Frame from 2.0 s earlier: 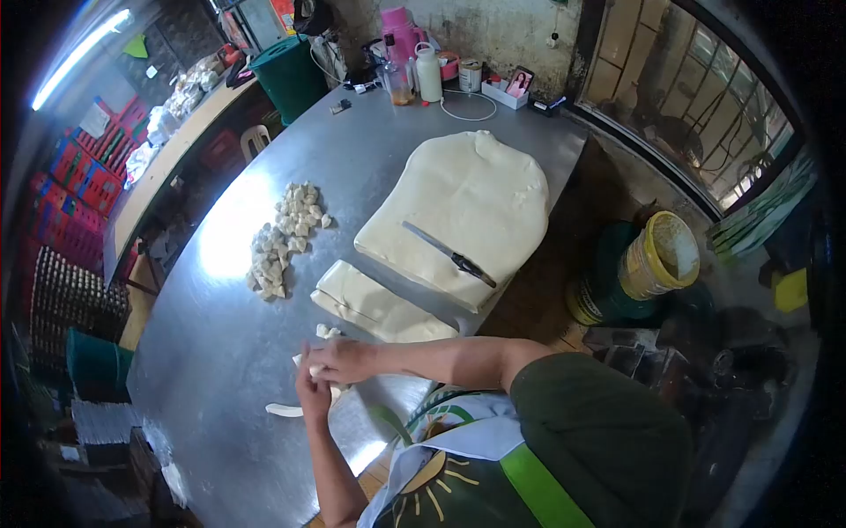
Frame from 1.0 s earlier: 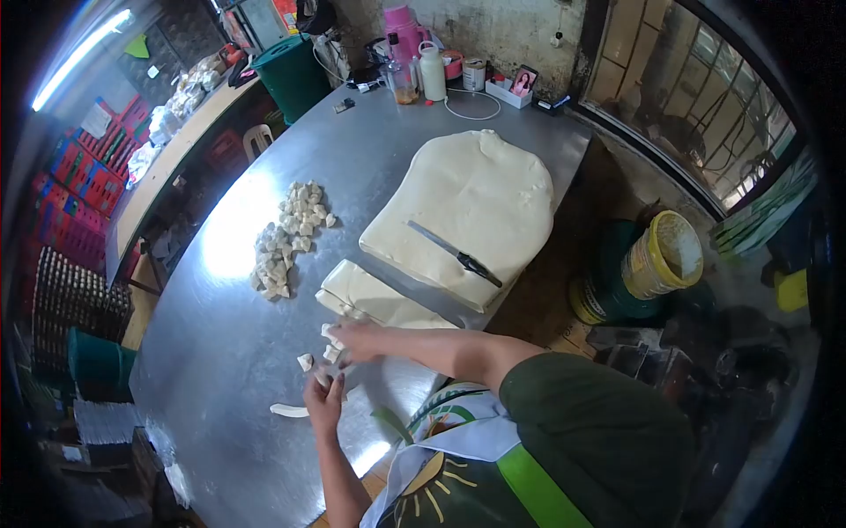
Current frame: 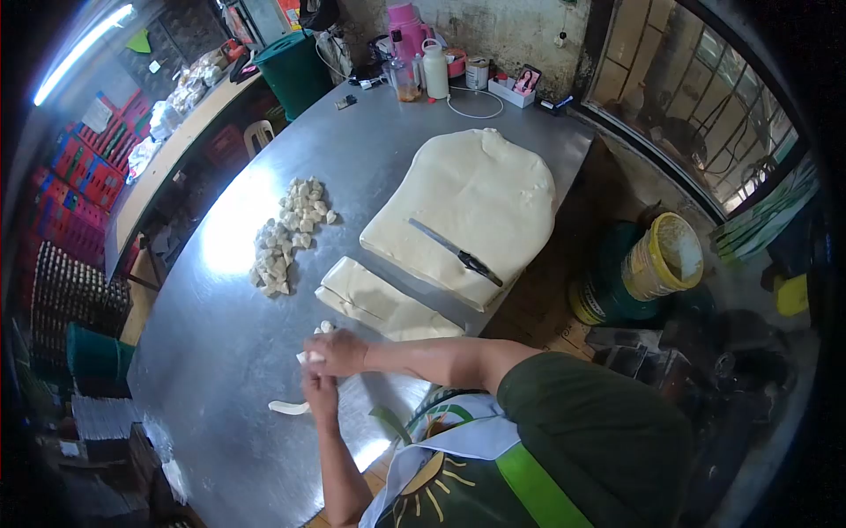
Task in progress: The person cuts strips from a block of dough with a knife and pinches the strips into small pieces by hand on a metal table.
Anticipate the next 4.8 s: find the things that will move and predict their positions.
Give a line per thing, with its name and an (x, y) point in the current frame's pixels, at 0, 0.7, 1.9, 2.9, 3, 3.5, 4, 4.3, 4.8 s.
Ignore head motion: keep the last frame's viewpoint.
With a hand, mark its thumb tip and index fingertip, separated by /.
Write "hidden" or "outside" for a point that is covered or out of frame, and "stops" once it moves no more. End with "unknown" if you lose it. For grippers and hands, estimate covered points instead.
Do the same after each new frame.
long dough strip: (320, 385) (327, 395) (317, 398) (332, 390) (324, 387) (345, 384) (315, 382) (314, 380) (345, 389)
left hand: (323, 373)/(319, 364) (336, 377)/(331, 368) (334, 376)/(326, 361) (346, 386)/(344, 375) (325, 375)/(320, 364) (345, 375)/(344, 370) (327, 370)/(318, 358) (325, 381)/(317, 368) (339, 390)/(337, 376)
right hand: (312, 367)/(312, 356) (322, 358)/(323, 342) (321, 364)/(323, 349) (342, 359)/(342, 342) (337, 373)/(334, 355) (337, 360)/(339, 345) (308, 384)/(304, 363) (330, 369)/(326, 353) (334, 345)/(339, 333)

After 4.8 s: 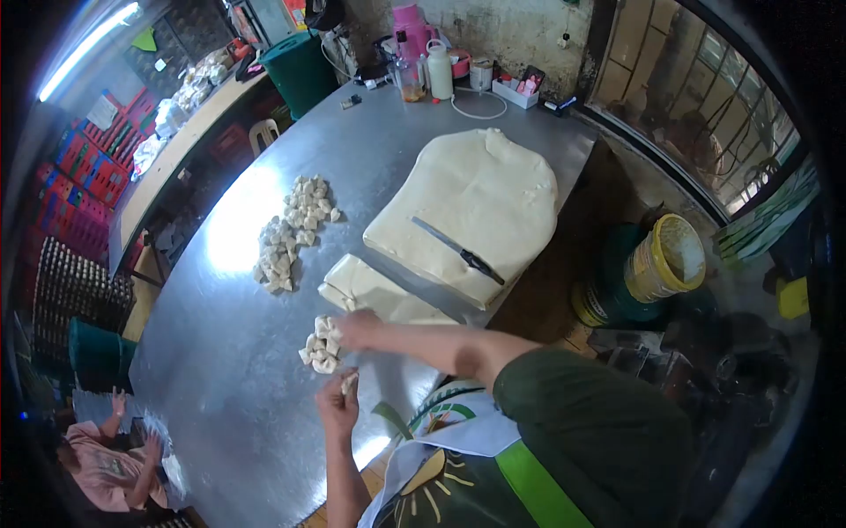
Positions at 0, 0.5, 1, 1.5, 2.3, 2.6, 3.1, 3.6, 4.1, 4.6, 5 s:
long dough strip: (346, 385) (323, 375) (315, 374) (321, 370) hidden hidden hidden hidden hidden hidden hidden
long dough strip: hidden hidden hidden hidden hidden hidden (375, 320) (372, 328) (391, 358) (425, 324) (380, 358)
bunch of small dough pieces: (322, 345) (322, 345) (322, 345) (322, 345) (324, 341) (260, 307) (247, 274) stops
left hand: (340, 386)/(338, 372) (329, 377)/(322, 365) (325, 370)/(320, 360) (320, 362)/(314, 351) (344, 373)/(314, 357) (263, 323)/(243, 313) (337, 365)/(343, 354) (384, 372)/(368, 360) (413, 347)/(394, 323) (421, 355)/(413, 342) (314, 410)/(298, 392)
right hand: (336, 341)/(341, 330) (322, 371)/(321, 360) (316, 384)/(311, 370) (321, 376)/(312, 357) (358, 366)/(336, 323) (268, 305)/(256, 282) (328, 303)/(325, 292) (346, 352)/(342, 347) (393, 345)/(418, 319) (410, 284)/(456, 252) (376, 296)/(394, 279)

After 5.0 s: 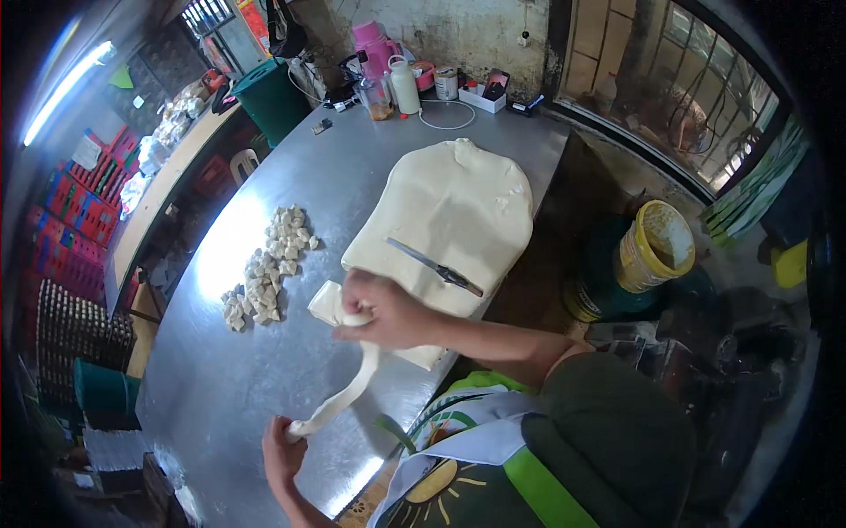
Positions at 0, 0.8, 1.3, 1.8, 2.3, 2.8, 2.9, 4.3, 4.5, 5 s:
long dough strip: (358, 383) (329, 408) (335, 418) (330, 408) (335, 411) (332, 411) (337, 412) (326, 415) stops
left hand: (306, 434)/(289, 419) (301, 378)/(290, 365) (349, 400)/(346, 387) (332, 386)/(327, 374) (321, 378)/(310, 363) (319, 371)/(316, 359) (322, 377)/(317, 364) (333, 391)/(332, 388) (331, 396)/(332, 387) (345, 406)/(337, 387)
right hand: (341, 327)/(355, 309) (297, 389)/(292, 373) (349, 356)/(353, 348) (317, 379)/(315, 365) (316, 393)/(308, 378) (322, 380)/(316, 361) (317, 390)/(311, 371) (320, 382)/(314, 363) (333, 376)/(328, 362) (324, 371)/(326, 357)

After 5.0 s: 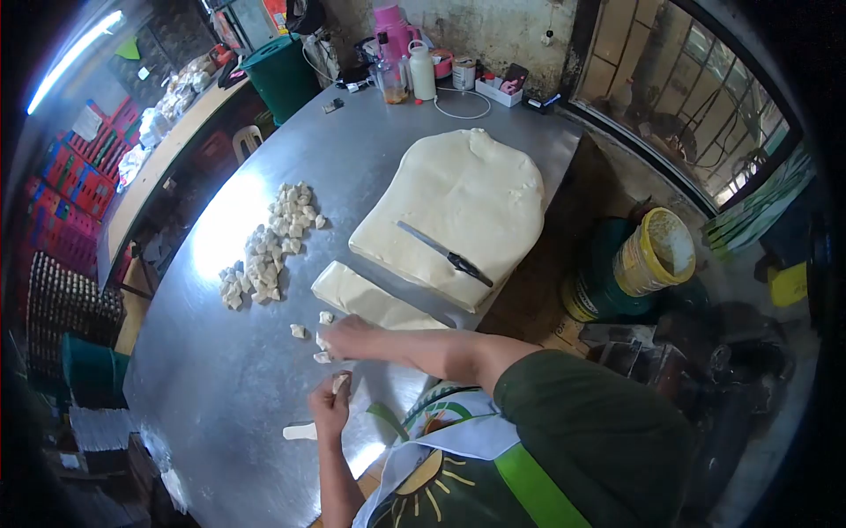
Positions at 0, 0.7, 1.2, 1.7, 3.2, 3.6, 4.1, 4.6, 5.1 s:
long dough strip: (332, 405) (319, 415) (321, 416) (309, 414) (321, 390) (316, 394) (304, 387) (323, 385) (305, 387)
left hand: (349, 392)/(341, 372) (327, 392)/(326, 380) (335, 402)/(321, 380) (321, 389)/(313, 377) (327, 384)/(320, 372) (313, 379)/(298, 366) (318, 383)/(309, 370) (333, 382)/(324, 370) (313, 379)/(306, 367)
right hand: (327, 355)/(330, 340) (326, 365)/(323, 350) (320, 373)/(325, 358) (306, 389)/(300, 368) (310, 385)/(304, 368) (311, 389)/(303, 372) (322, 364)/(319, 348) (315, 366)/(314, 345) (303, 390)/(294, 369)

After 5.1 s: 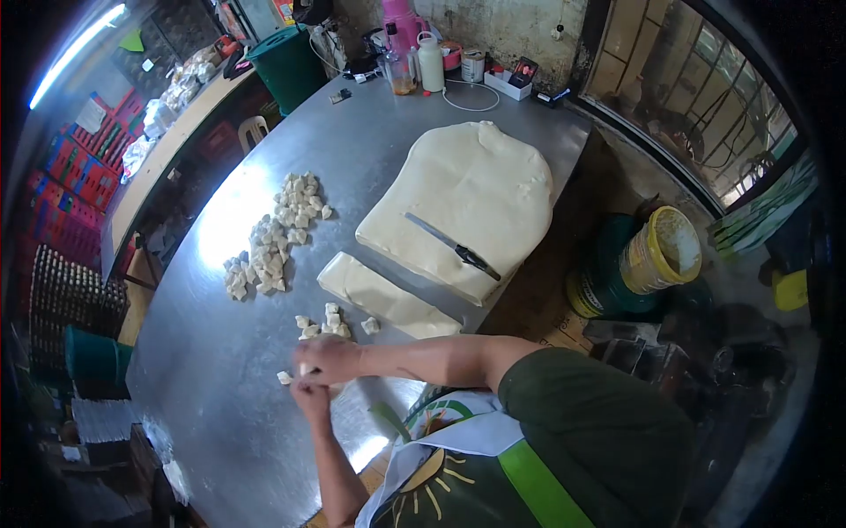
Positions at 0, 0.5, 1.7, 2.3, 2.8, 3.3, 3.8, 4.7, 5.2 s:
bunch of small dough pieces: (326, 330) (326, 330) (326, 330) (326, 330) (318, 337) (323, 338) (321, 336) (250, 289) (250, 289)
left hand: (318, 371)/(311, 359) (313, 372)/(313, 364) (317, 368)/(306, 353) (327, 361)/(318, 347) (315, 361)/(313, 348) (328, 385)/(330, 380) (314, 345)/(297, 323) (341, 359)/(328, 350) (387, 342)/(376, 334)
right hand: (308, 382)/(299, 361) (318, 392)/(312, 375) (319, 381)/(314, 364) (333, 385)/(330, 372) (318, 357)/(312, 334) (336, 356)/(328, 329) (325, 351)/(292, 322) (342, 304)/(335, 290) (473, 252)/(473, 243)

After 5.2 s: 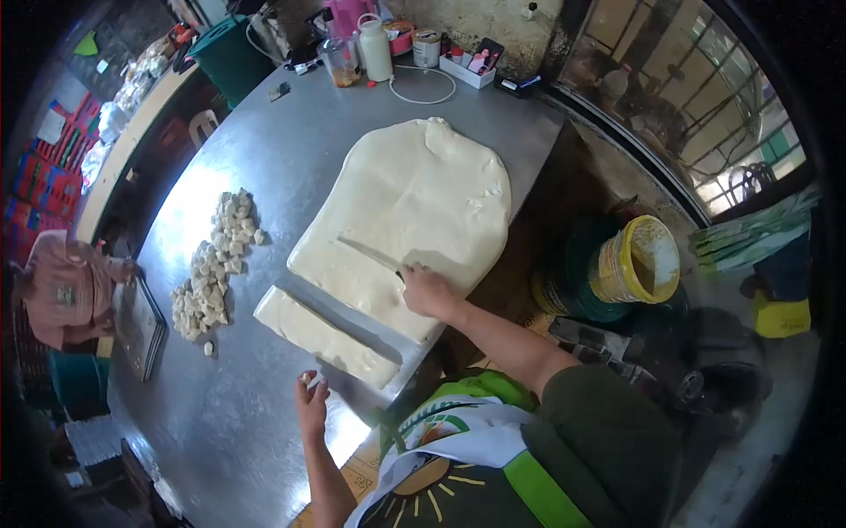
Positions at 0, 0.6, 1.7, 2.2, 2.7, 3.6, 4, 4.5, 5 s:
black-handled knife: (391, 268) (330, 343) (464, 393) (332, 324) (324, 324) (407, 268) stops
long dough strip: hidden hidden (314, 354) (314, 354) (314, 354) (314, 354) (318, 357) (323, 361) (351, 371)
left hand: (323, 383)/(313, 373) (254, 319)/(248, 319) (280, 342)/(264, 337) (267, 309)/(258, 305) (265, 315)/(257, 313) (319, 386)/(324, 375) (345, 421)/(323, 412) (317, 400)/(298, 388) (351, 392)/(337, 378)
right hand: (410, 285)/(411, 273) (345, 362)/(332, 343) (485, 414)/(461, 394) (347, 350)/(328, 328) (342, 350)/(319, 331) (329, 396)/(315, 381) (246, 341)/(242, 328) (291, 382)/(282, 374) (323, 351)/(329, 316)

